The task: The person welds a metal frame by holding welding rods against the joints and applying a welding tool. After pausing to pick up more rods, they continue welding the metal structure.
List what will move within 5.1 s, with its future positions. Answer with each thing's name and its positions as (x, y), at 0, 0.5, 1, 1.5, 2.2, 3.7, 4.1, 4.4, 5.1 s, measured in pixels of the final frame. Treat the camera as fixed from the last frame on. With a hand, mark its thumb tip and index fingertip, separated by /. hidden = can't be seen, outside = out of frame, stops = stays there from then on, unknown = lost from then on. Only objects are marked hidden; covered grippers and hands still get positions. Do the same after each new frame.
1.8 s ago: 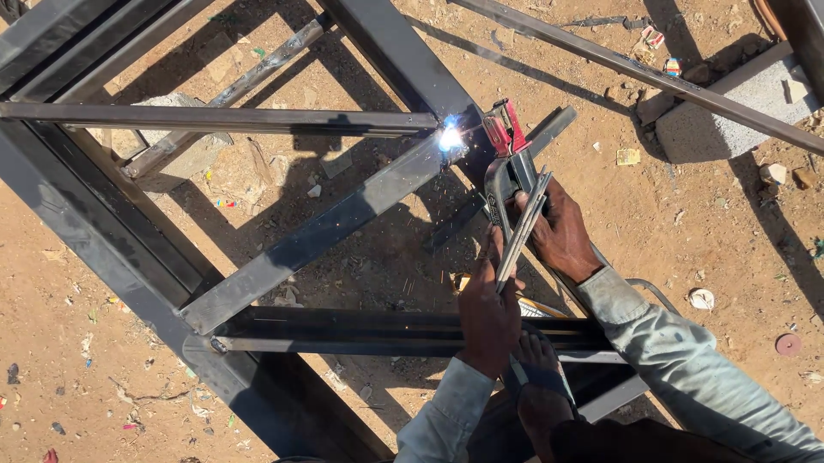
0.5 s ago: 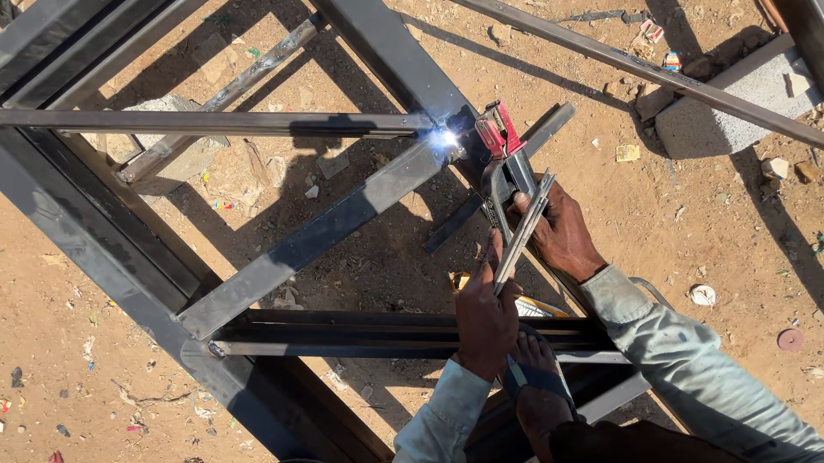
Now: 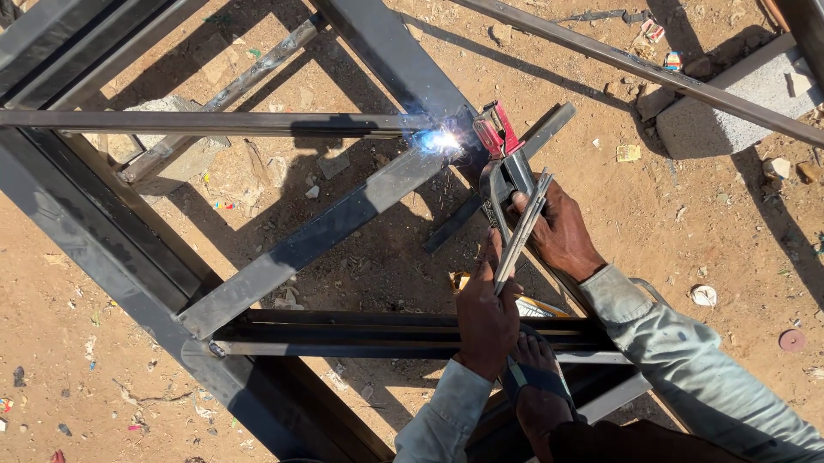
left hand: (512, 271)/(505, 265) (514, 274)/(501, 234) (511, 264)/(497, 230) (513, 272)/(495, 230) (518, 273)/(502, 234) (510, 273)/(492, 231) stops

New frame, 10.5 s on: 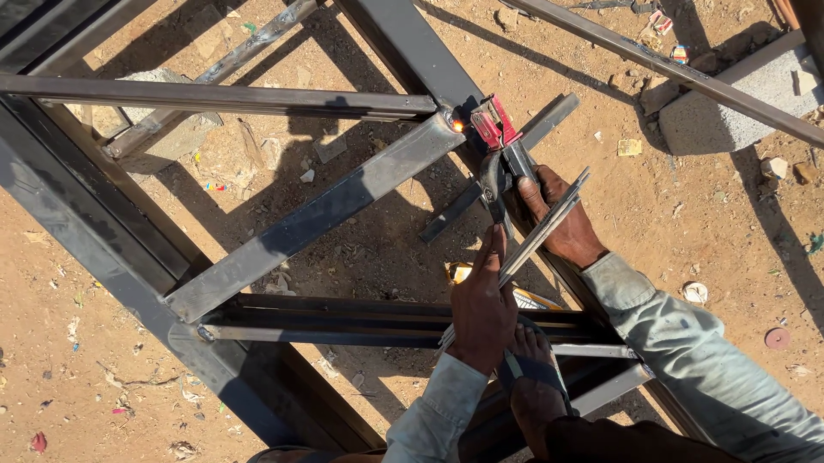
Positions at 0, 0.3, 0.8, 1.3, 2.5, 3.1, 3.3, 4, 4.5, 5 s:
bundle of welding rods: (532, 242) (529, 240) (530, 240) (534, 251) (531, 243) (543, 249) (539, 247) (537, 247) (554, 263) (542, 258)
right hand: (519, 180)/(522, 189) (519, 181)/(522, 187) (518, 181)/(521, 186) (523, 182)/(519, 187) (518, 180)/(518, 183) (528, 178)/(530, 194) (525, 176)/(525, 192) (521, 178)/(523, 194) (537, 180)/(532, 191) (525, 184)/(524, 192)

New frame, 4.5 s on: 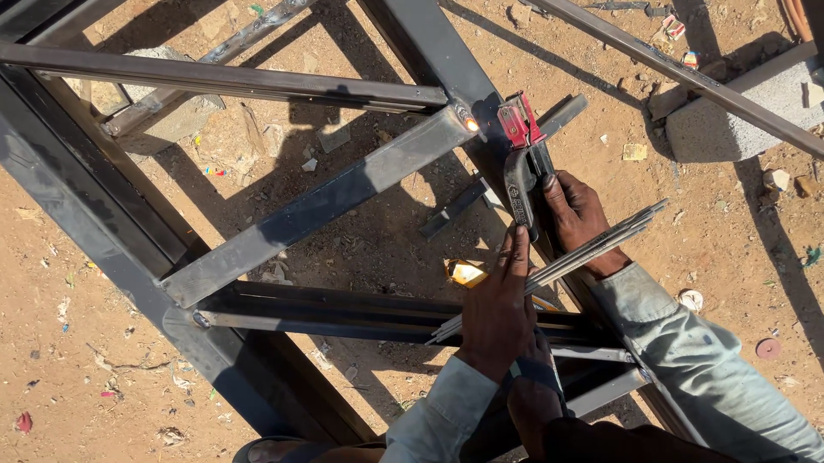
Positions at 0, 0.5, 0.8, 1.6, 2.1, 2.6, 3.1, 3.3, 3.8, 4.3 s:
red and black electrode holder: (527, 154) (518, 157) (516, 157) (519, 159) (518, 157) (518, 155) (593, 154) (626, 167) (737, 150) (705, 122)
bundle of welding rods: (561, 266) (548, 260) (545, 260) (550, 261) (549, 260) (544, 258) (601, 252) (624, 249) (512, 229) (546, 251)
short welding rod stub: (492, 120) (481, 127) (481, 126) (480, 123) (506, 115) (537, 106) (571, 96) (601, 108) (715, 76) (665, 73)
left hand: (526, 280)/(523, 226) (518, 277)/(508, 227) (515, 278)/(504, 227) (525, 285)/(511, 230) (522, 282)/(510, 231) (518, 280)/(502, 226) (562, 273)/(567, 229) (606, 288)/(615, 251) (532, 246)/(531, 215) (559, 261)/(565, 255)
right hand: (546, 182)/(539, 193) (533, 185)/(530, 193) (532, 184)/(529, 188) (538, 184)/(537, 190) (536, 185)/(536, 184) (534, 184)/(534, 183) (630, 182)/(577, 185) (638, 250)/(614, 192) (707, 225)/(699, 179) (673, 197)/(710, 137)

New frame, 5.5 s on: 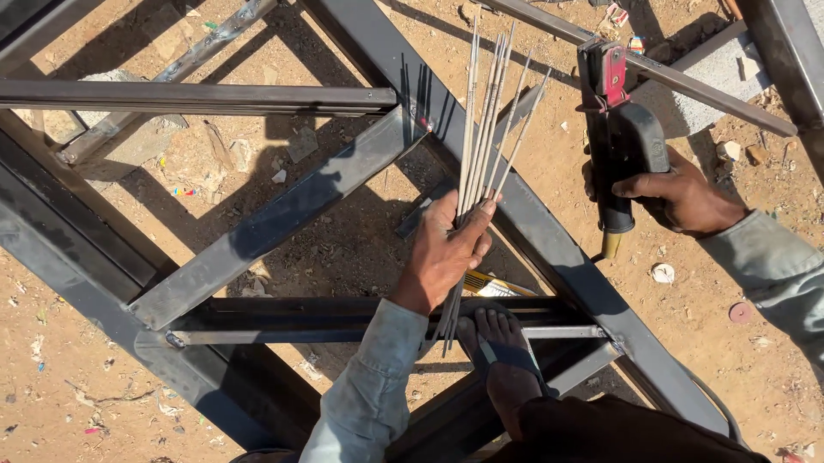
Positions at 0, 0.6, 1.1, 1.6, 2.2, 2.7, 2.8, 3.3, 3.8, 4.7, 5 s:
red and black electrode holder: (621, 129) (600, 138) (573, 157) (581, 146) (588, 143) (555, 150) (569, 150) (573, 180) (581, 270) (553, 238) (488, 273)
bundle of welding rods: (475, 186) (430, 173) (412, 157) (343, 130) (271, 131) (221, 123) (231, 117) (204, 113) (340, 225) (510, 364) (493, 359)
long welding rod: (521, 135) (490, 167) (452, 188) (420, 210) (375, 130) (326, 116) (337, 111) (368, 66) (422, 94) (488, 129) (428, 155)
left hand: (491, 210)/(497, 206) (452, 214)/(454, 198) (421, 211)/(423, 198) (350, 193)/(357, 197) (320, 163)/(313, 162) (273, 130)/(250, 142) (263, 129)/(251, 137) (278, 103)/(267, 104) unknown
right hand: (619, 193)/(599, 161) (622, 207)/(590, 175) (594, 216)/(587, 158) (591, 213)/(583, 163) (611, 245)/(557, 165) (646, 191)/(516, 192) (663, 196)/(523, 186) (610, 289)/(510, 214) (555, 343)/(574, 257) (516, 316)/(558, 232) (494, 318)/(535, 266)

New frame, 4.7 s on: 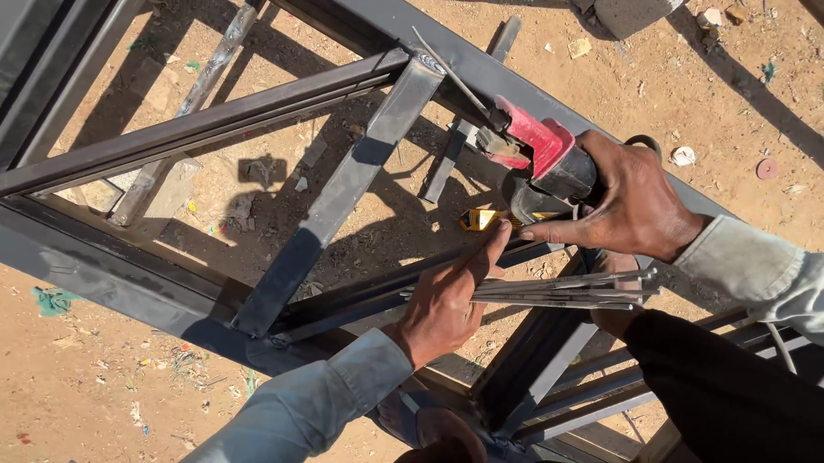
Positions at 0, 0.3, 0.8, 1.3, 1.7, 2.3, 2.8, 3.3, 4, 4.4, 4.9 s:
red and black electrode holder: (543, 157) (495, 219) (483, 211) (502, 180) (521, 153) (500, 185) (509, 191) (514, 190) (505, 194) stops
bundle of welding rods: (541, 291) (524, 296) (525, 265) (532, 264) (544, 251) (534, 250) (545, 255) (557, 255) (546, 258) stops
long welding rod: (451, 73) (404, 123) (404, 128) (417, 103) (420, 77) (414, 108) (415, 108) (424, 116) stops
left hand: (487, 290)/(503, 227) (475, 303)/(484, 246) (482, 297)/(484, 239) (488, 294)/(490, 235) (496, 282)/(496, 217) (491, 286)/(494, 224) (493, 292)/(499, 227) stops
right hand: (532, 243)/(546, 150) (513, 259)/(537, 197) (512, 249)/(532, 189) (508, 238)/(522, 161) (526, 231)/(533, 135) (527, 252)/(540, 166) (556, 249)/(568, 172) (543, 248)/(560, 171) (530, 244)/(551, 177) (530, 244)/(548, 173) (530, 244)/(546, 172)

